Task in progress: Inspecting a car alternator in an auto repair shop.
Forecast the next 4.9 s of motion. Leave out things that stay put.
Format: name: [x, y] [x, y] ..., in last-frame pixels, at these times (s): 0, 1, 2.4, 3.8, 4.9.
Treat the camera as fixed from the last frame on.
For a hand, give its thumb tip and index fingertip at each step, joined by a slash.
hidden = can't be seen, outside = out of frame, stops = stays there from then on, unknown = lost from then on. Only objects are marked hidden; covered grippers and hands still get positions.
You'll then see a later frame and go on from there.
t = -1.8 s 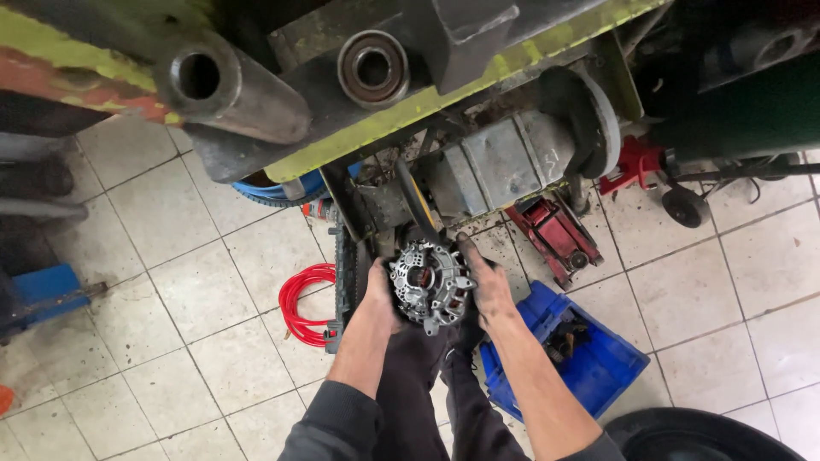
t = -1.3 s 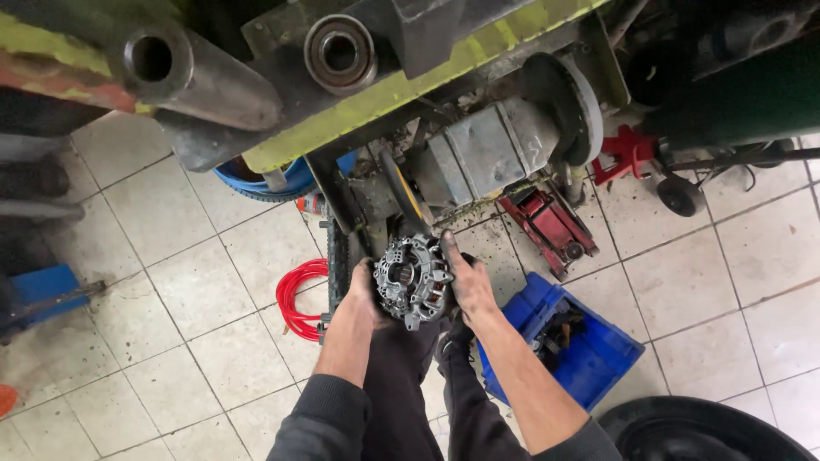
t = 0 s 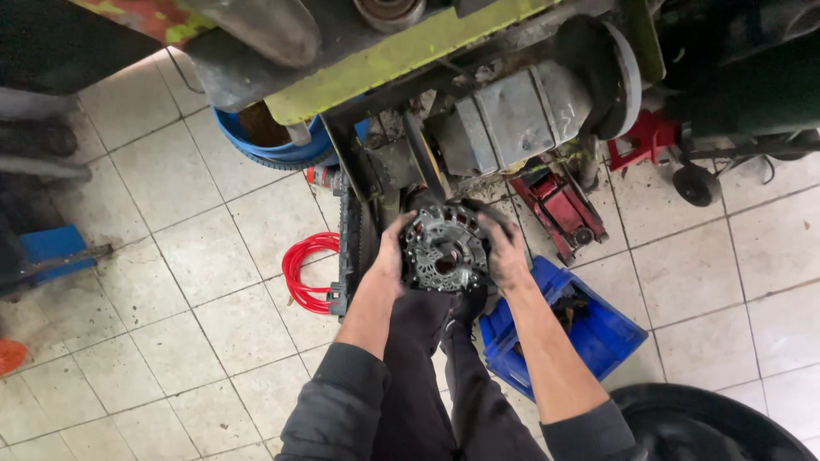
silver alternator housing with copper windings: [445, 250] [431, 242] [447, 275] [453, 250] [457, 231]
left hand: [412, 213]/[441, 226] [393, 212]/[426, 220] [413, 228]/[447, 241] [409, 238]/[441, 238] [417, 202]/[449, 212]
right hand: [487, 223]/[480, 214] [481, 188]/[481, 203] [498, 279]/[489, 262] [504, 244]/[474, 233] [502, 236]/[483, 226]

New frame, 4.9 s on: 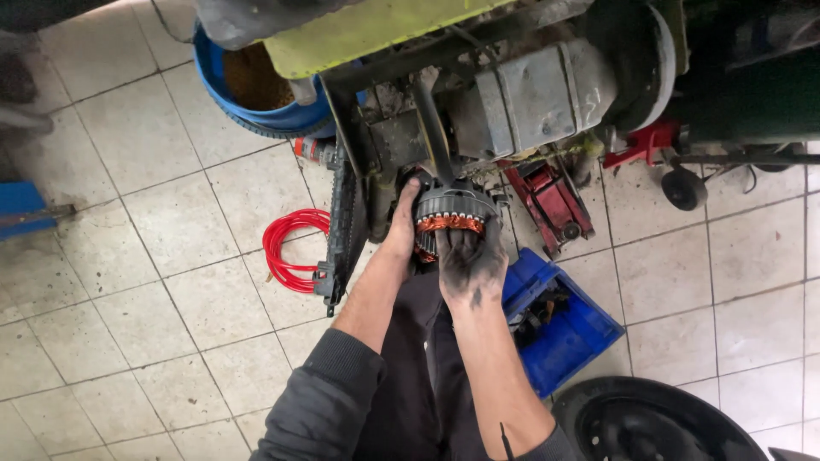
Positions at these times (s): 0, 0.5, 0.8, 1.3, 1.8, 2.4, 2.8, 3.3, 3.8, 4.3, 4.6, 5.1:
silver alternator housing with copper windings: [454, 218] [457, 220] [454, 221] [449, 223] [452, 224] [464, 258] [474, 281] [472, 287] [457, 258] [466, 245] [457, 243] [434, 237]
left hand: [415, 184]/[446, 197] [415, 182]/[449, 199] [410, 185]/[443, 203] [403, 187]/[439, 204] [404, 191]/[435, 204] [414, 206]/[429, 204] [420, 216]/[438, 217] [443, 227]/[458, 235] [418, 215]/[446, 223] [412, 227]/[422, 208] [407, 218]/[426, 204] [393, 217]/[405, 210]
right hand: [499, 226]/[481, 214] [496, 226]/[481, 214] [491, 225]/[477, 213] [485, 228]/[471, 217] [489, 228]/[472, 217] [511, 273]/[478, 240] [501, 268]/[475, 252] [514, 270]/[475, 256] [515, 241]/[476, 227] [502, 231]/[470, 225] [505, 227]/[478, 221] [511, 174]/[528, 153]

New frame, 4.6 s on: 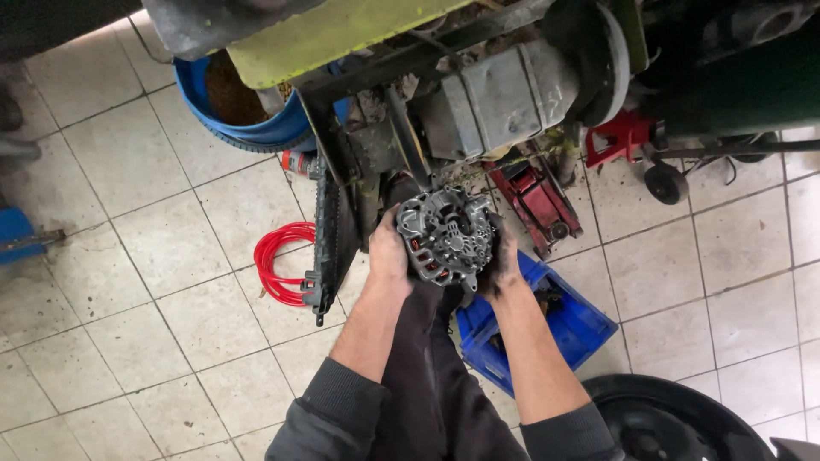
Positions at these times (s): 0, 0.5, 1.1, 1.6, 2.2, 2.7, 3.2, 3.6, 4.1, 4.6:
silver alternator housing with copper windings: [446, 237] [422, 231] [428, 244] [442, 248] [442, 244] [435, 233] [430, 226] [421, 237] [428, 234] [418, 242]
left hand: [394, 213]/[412, 199] [380, 213]/[392, 206] [383, 218]/[395, 203] [394, 195]/[415, 203] [405, 200]/[413, 217] [388, 193]/[414, 201] [384, 186]/[411, 193] [380, 192]/[403, 201] [385, 187]/[413, 197] [370, 183]/[401, 189]
right hand: [493, 219]/[467, 215] [496, 165]/[511, 145] [495, 167]/[514, 160] [479, 211]/[462, 217] [484, 206]/[462, 204] [486, 187]/[503, 153] [467, 183]/[473, 147] [457, 190]/[450, 178] [473, 189]/[459, 187] [467, 203]/[466, 207]

